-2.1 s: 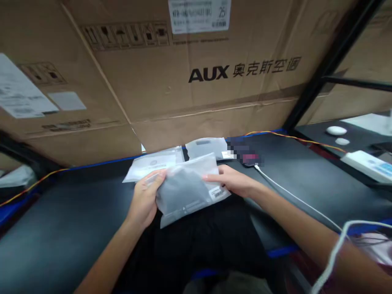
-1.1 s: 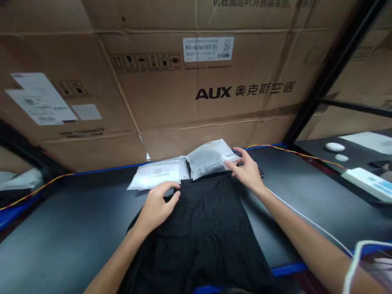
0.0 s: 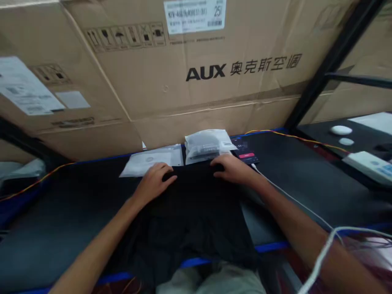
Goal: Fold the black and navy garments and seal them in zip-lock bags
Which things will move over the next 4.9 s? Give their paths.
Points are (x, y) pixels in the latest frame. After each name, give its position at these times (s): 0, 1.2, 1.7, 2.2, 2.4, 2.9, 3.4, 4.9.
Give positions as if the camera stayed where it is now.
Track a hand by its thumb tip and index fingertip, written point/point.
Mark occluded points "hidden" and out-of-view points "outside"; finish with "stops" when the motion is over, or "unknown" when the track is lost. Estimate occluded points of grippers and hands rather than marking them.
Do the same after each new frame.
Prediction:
black garment: (191, 208) (189, 219) (189, 202) (181, 206) (180, 206) (180, 207) (193, 204) (190, 199)
left hand: (176, 176)/(174, 174) (153, 266)/(159, 262) (156, 197)/(154, 192) (133, 205)/(132, 205) (136, 205)/(133, 206) (138, 198)/(134, 201) (190, 200)/(192, 190) (185, 207)/(173, 185)
right hand: (214, 175)/(209, 167) (236, 252)/(231, 246) (230, 193)/(225, 195) (205, 203)/(199, 198) (205, 203)/(200, 199) (205, 204)/(196, 197) (205, 201)/(197, 200) (207, 181)/(204, 177)

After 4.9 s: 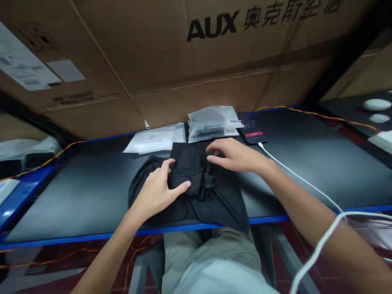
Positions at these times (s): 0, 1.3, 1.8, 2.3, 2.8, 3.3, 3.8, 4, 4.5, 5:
black garment: (191, 174) (191, 178) (191, 182) (190, 184) (208, 152) (212, 144) (200, 165) (202, 168) (201, 165) (206, 173)
frosted zip-lock bag with logo: (151, 141) (151, 141) (151, 142) (151, 140) (155, 159) (161, 174) (174, 167) (177, 164) (182, 159) (183, 164)
left hand: (186, 181)/(175, 161) (193, 218)/(197, 189) (155, 153)/(159, 145) (148, 142)/(152, 141) (146, 137)/(145, 129) (178, 175)/(179, 179) (186, 160)/(191, 160) (184, 154)/(187, 156) (184, 152)/(190, 146) (192, 158)/(196, 155)
right hand: (209, 157)/(206, 154) (188, 179)/(177, 158) (185, 189)/(173, 172) (202, 184)/(184, 181) (208, 158)/(200, 144) (211, 148)/(209, 134) (200, 166)/(191, 155) (200, 167)/(191, 161) (201, 161)/(196, 157) (192, 161)/(186, 158)

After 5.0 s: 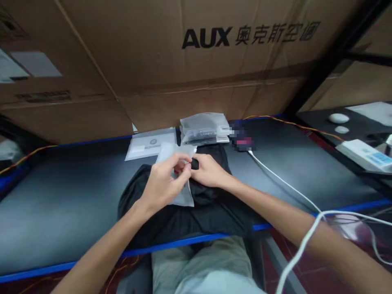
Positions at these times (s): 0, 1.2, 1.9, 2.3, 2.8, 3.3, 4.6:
frosted zip-lock bag with logo: (176, 173) (183, 179) (174, 186) (165, 153) (190, 170) (188, 171) (191, 130)
left hand: (187, 167)/(191, 163) (186, 166)/(186, 164) (201, 149)/(198, 150) (168, 115)/(166, 118) (182, 160)/(180, 149) (191, 176)/(188, 156) (185, 117)/(186, 119)
right hand: (185, 169)/(179, 166) (199, 151)/(203, 159) (195, 151)/(201, 145) (191, 175)/(201, 167) (198, 156)/(196, 147) (191, 174)/(184, 157) (244, 111)/(233, 117)

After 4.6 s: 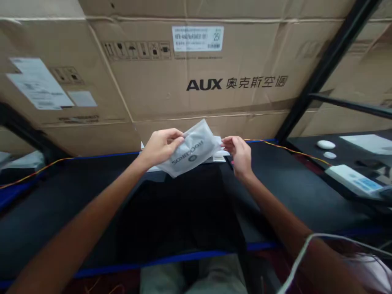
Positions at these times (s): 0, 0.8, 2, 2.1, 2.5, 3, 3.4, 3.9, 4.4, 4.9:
frosted zip-lock bag with logo: (189, 150) (205, 147) (196, 146) stops
black garment: (181, 212) (181, 212) (181, 212) (182, 214) (181, 219) (177, 215) (174, 213) (174, 199) (170, 201) (178, 200)
left hand: (184, 140)/(185, 141) (212, 137)/(209, 134) (173, 175)/(172, 169) (172, 176)/(170, 169) (166, 183)/(169, 174) (159, 208)/(167, 200) (148, 240)/(153, 242) (141, 196)/(129, 193) (142, 194)/(136, 181) (155, 206)/(147, 197)
right hand: (232, 137)/(224, 141) (205, 162)/(201, 153) (207, 169)/(204, 170) (208, 178)/(202, 175) (210, 177)/(201, 172) (205, 202)/(203, 197) (218, 241)/(216, 236) (208, 184)/(205, 178) (200, 197)/(194, 183) (197, 198)/(192, 186)

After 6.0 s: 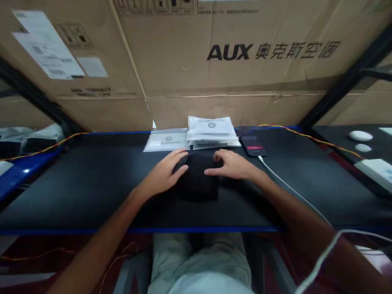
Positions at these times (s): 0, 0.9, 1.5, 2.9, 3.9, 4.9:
black garment: (198, 175) (211, 170) (211, 182) (208, 178) hidden hidden
frosted zip-lock bag with logo: (167, 140) (159, 173) (176, 172) (187, 166) (188, 175) (184, 183)
left hand: (187, 166)/(189, 154) (180, 172)/(172, 175) (190, 174)/(190, 178) (197, 181)/(195, 181) (205, 190)/(205, 191) (203, 189)/(202, 162)
right hand: (204, 171)/(215, 165) (214, 165)/(212, 158) (205, 175)/(200, 167) (199, 163)/(198, 156) (195, 179)/(191, 161) (205, 177)/(199, 176)

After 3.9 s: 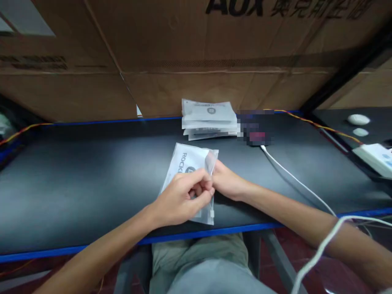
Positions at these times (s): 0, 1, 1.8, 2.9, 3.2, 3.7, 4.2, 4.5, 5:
frosted zip-lock bag with logo: (190, 181) (184, 188) (178, 178) (175, 178) (176, 186) (178, 187) (201, 181) (203, 177) (202, 171)
left hand: (209, 192)/(209, 195) (204, 188)/(201, 156) (191, 167)/(191, 152) (195, 183)/(199, 163) (199, 189)/(200, 168) (199, 175)/(197, 164) (193, 154)/(180, 155) (198, 160)/(193, 142) (205, 171)/(196, 148)
right hand: (195, 180)/(189, 156) (206, 175)/(199, 173) (190, 216)/(189, 215) (204, 159)/(205, 159) (208, 149)/(205, 150) (206, 153)/(202, 152) (204, 157)/(202, 143) (204, 164)/(197, 155) (201, 171)/(192, 153)

